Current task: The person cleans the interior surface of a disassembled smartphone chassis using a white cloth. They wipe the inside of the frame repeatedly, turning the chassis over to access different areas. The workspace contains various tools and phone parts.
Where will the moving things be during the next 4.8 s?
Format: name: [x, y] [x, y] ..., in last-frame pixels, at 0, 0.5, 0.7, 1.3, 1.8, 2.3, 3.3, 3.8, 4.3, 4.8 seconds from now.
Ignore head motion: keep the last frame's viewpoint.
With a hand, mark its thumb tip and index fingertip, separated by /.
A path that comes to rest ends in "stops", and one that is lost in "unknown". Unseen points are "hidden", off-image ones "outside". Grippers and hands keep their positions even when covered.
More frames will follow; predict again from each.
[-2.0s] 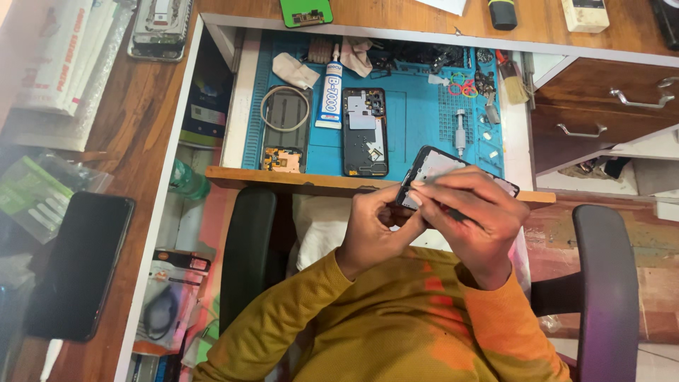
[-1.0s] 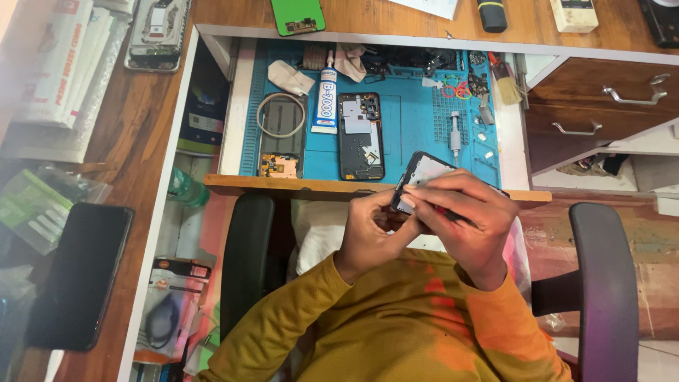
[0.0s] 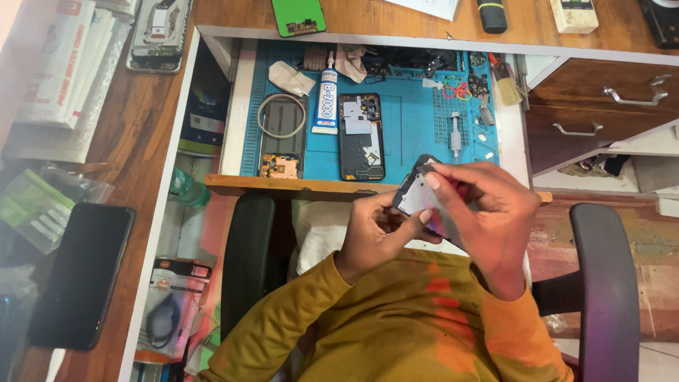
black smartphone chassis with silver inner plate: [441, 204] [443, 204] [442, 205] [454, 208] [473, 210] stops
thin dark scraping tool: [463, 191] [463, 194] [463, 196] [487, 192] [512, 192] [503, 190] stops
left hand: [425, 216]/[430, 215] [420, 213]/[426, 214] [420, 211]/[427, 212] [435, 216]/[436, 217] [448, 208]/[449, 211] [446, 209]/[451, 210] [448, 215]/[450, 217] [448, 214]/[447, 219] [442, 212]/[449, 214] [449, 211]/[448, 219]
right hand: [433, 180]/[437, 163] [428, 170]/[436, 157] [430, 170]/[435, 160] [459, 172]/[468, 162] [484, 163]/[491, 156] [474, 169]/[481, 160] [484, 168]/[493, 160] [479, 167]/[489, 160] [472, 175]/[477, 167] [483, 163]/[490, 159]

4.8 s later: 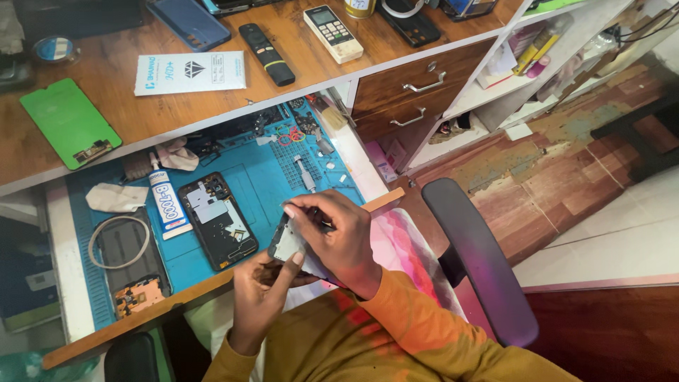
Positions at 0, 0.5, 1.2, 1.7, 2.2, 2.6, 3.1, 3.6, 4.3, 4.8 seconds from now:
black smartphone chassis with silver inner plate: [309, 249] [304, 252] [307, 252] [307, 248] [310, 261] [315, 259] [314, 261] [316, 259] [322, 273] [322, 271]
thin dark scraping tool: [320, 221] [314, 226] [315, 225] [314, 219] [315, 235] [324, 230] [323, 234] [327, 227] [338, 210] [344, 199]
left hand: [299, 255]/[304, 260] [293, 258]/[299, 261] [298, 257]/[297, 267] [298, 254]/[291, 277] [299, 264]/[302, 271] [301, 265]/[307, 263] [303, 266]/[307, 269] [302, 268]/[307, 269] [303, 271]/[291, 291] [297, 271]/[301, 268]
right hand: [290, 208]/[295, 201] [280, 217]/[286, 206] [284, 216]/[287, 210] [286, 209]/[290, 201] [281, 225]/[282, 213] [292, 219]/[292, 209] [290, 223]/[290, 213] [296, 216]/[297, 206] [304, 213]/[307, 207] [327, 196]/[330, 206]

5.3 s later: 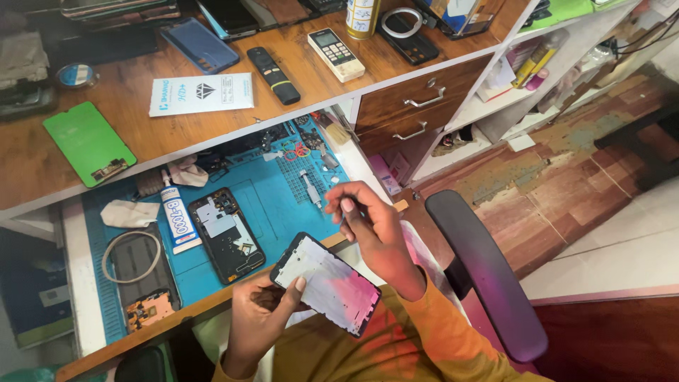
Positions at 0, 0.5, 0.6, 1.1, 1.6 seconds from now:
black smartphone chassis with silver inner plate: [326, 283] [324, 289] [324, 290] [319, 284] [312, 274]
thin dark scraping tool: [360, 209] [340, 207] [341, 205] [347, 217] [343, 215]
left hand: [302, 282]/[308, 280] [302, 284]/[303, 290] [302, 288]/[303, 297] [297, 283]/[301, 281] [285, 272]/[293, 268]
right hand: [342, 202]/[330, 199] [301, 249]/[300, 232] [303, 245]/[305, 231] [324, 205]/[321, 217] [326, 212]/[318, 214]

